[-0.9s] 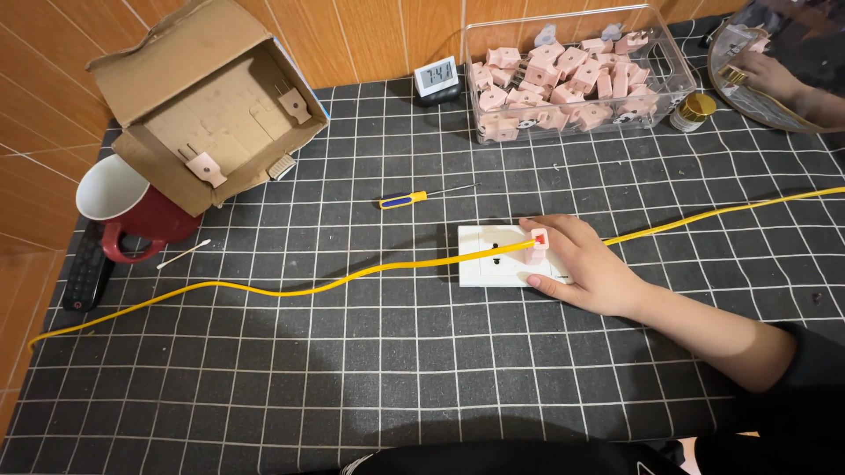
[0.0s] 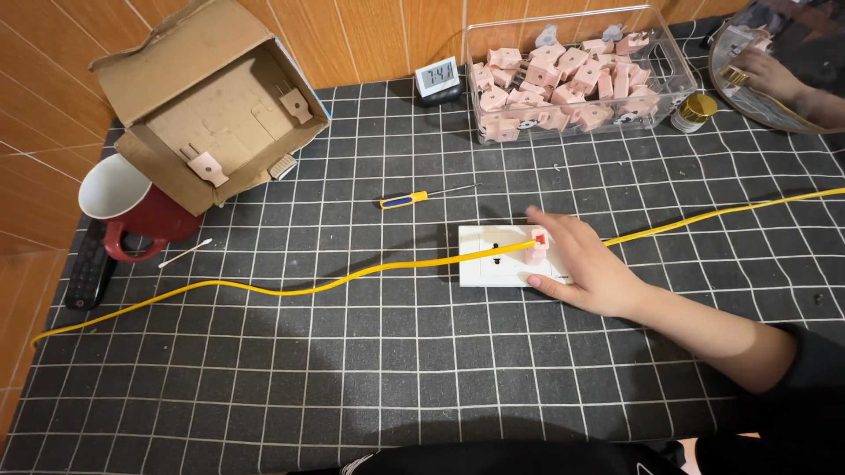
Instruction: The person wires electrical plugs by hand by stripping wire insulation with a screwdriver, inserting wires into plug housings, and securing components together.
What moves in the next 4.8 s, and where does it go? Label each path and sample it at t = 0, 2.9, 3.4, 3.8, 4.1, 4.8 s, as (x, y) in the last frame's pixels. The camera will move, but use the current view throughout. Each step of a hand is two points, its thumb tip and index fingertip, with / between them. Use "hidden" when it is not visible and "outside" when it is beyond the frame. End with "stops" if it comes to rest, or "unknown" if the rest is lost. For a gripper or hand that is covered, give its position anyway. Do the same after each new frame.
white power socket: (508, 256) (507, 253) (507, 255) (505, 256) (508, 256) (535, 236)
pink plug housing: (537, 244) (537, 244) (537, 244) (537, 244) (537, 244) (501, 310)
yellow socket cable: (723, 210) (723, 210) (723, 210) (723, 210) (723, 210) (751, 187)
right hand: (530, 280)/(527, 216) (528, 277)/(526, 209) (526, 279)/(525, 214) (527, 288)/(526, 214) (524, 298)/(532, 219) (536, 275)/(566, 210)

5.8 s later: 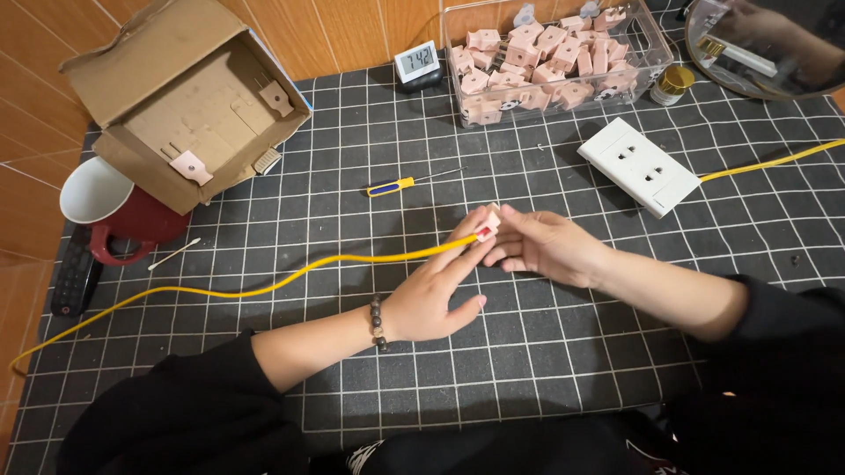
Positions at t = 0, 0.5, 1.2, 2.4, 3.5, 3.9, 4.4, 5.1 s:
yellow plug cable: (253, 292) (265, 278) (264, 292) (271, 287) (269, 279) stops
yellow and blue screwdriver: (407, 182) (407, 182) (434, 207) (440, 221) stops
pink plug housing: (488, 224) (517, 196) (519, 208) (512, 212) stops
left hand: (486, 298)/(500, 237) (446, 250)/(457, 248) (420, 215)/(435, 195) (441, 229)/(451, 207) (428, 217)/(432, 193) (431, 219)/(437, 192) (435, 223)/(447, 198) (434, 221)/(446, 199)
right hand: (503, 206)/(478, 241) (531, 183)/(505, 196) (535, 196)/(495, 189) (522, 204)/(498, 196) (508, 218)/(496, 197) stops

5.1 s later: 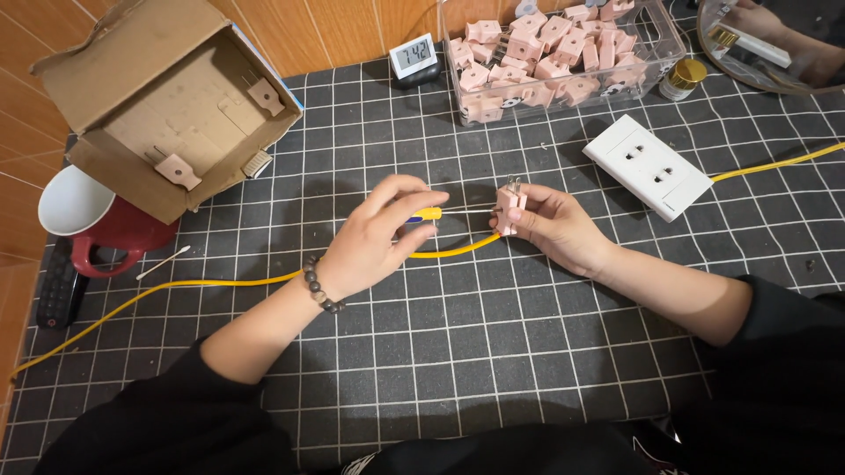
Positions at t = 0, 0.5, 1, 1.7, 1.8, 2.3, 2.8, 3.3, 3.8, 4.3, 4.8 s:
yellow and blue screwdriver: (433, 214) (433, 212) (431, 219) (430, 215) (436, 231) (436, 253) (430, 250) (427, 239) (429, 245) (444, 264) (439, 222)
pink plug housing: (510, 210) (510, 208) (510, 209) (513, 207) (515, 207) (511, 208) (518, 180) (521, 171) (545, 151) stops
pink plug cover half: hidden hidden hidden hidden hidden (490, 195) (535, 198) (556, 183) (578, 167) stops
metal plug prong: hidden hidden hidden hidden hidden hidden (493, 169) (485, 159) (485, 159) (501, 191) (500, 183)
metal plug prong: hidden hidden hidden hidden hidden hidden (500, 168) (491, 158) (491, 158) (510, 187) (523, 179)
left hand: (428, 219)/(441, 196) (425, 215)/(437, 198) (428, 219)/(435, 203) (430, 224)/(440, 216) (438, 232)/(448, 224) (449, 255)/(447, 233) (444, 248)/(446, 238) (439, 239)/(441, 228) (441, 243)/(444, 233) (446, 262)/(454, 246) (445, 230)/(444, 209)
right hand: (502, 213)/(492, 193) (501, 213)/(493, 192) (499, 213)/(492, 195) (507, 197)/(499, 201) (510, 195)/(502, 204) (513, 189)/(491, 190) (525, 174)/(509, 170) (511, 196)/(523, 146) (483, 244)/(486, 187) (510, 199)/(500, 201) (522, 181)/(507, 178)

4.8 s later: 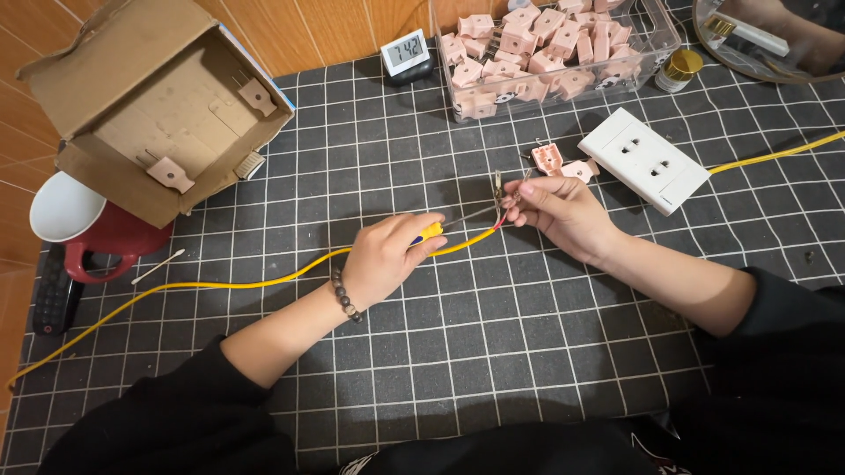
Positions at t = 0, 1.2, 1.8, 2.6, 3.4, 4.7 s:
yellow and blue screwdriver: (434, 230) (435, 228) (432, 221) (448, 271) (446, 261) (437, 223)
metal plug prong: (496, 189) (513, 199) (509, 199) (498, 195) (499, 192) (477, 185)
metal plug prong: (520, 185) hidden hidden (513, 195) stops
left hand: (441, 238)/(440, 217) (424, 227)/(437, 219) (432, 226)/(436, 208) (439, 267)/(449, 255) (437, 261)/(446, 246) (434, 233)/(442, 211)
right hand: (520, 187)/(504, 183) (511, 200)/(503, 193) (509, 200)/(501, 192) (521, 186)/(510, 182) (513, 196)/(509, 196) (517, 192)/(507, 195)

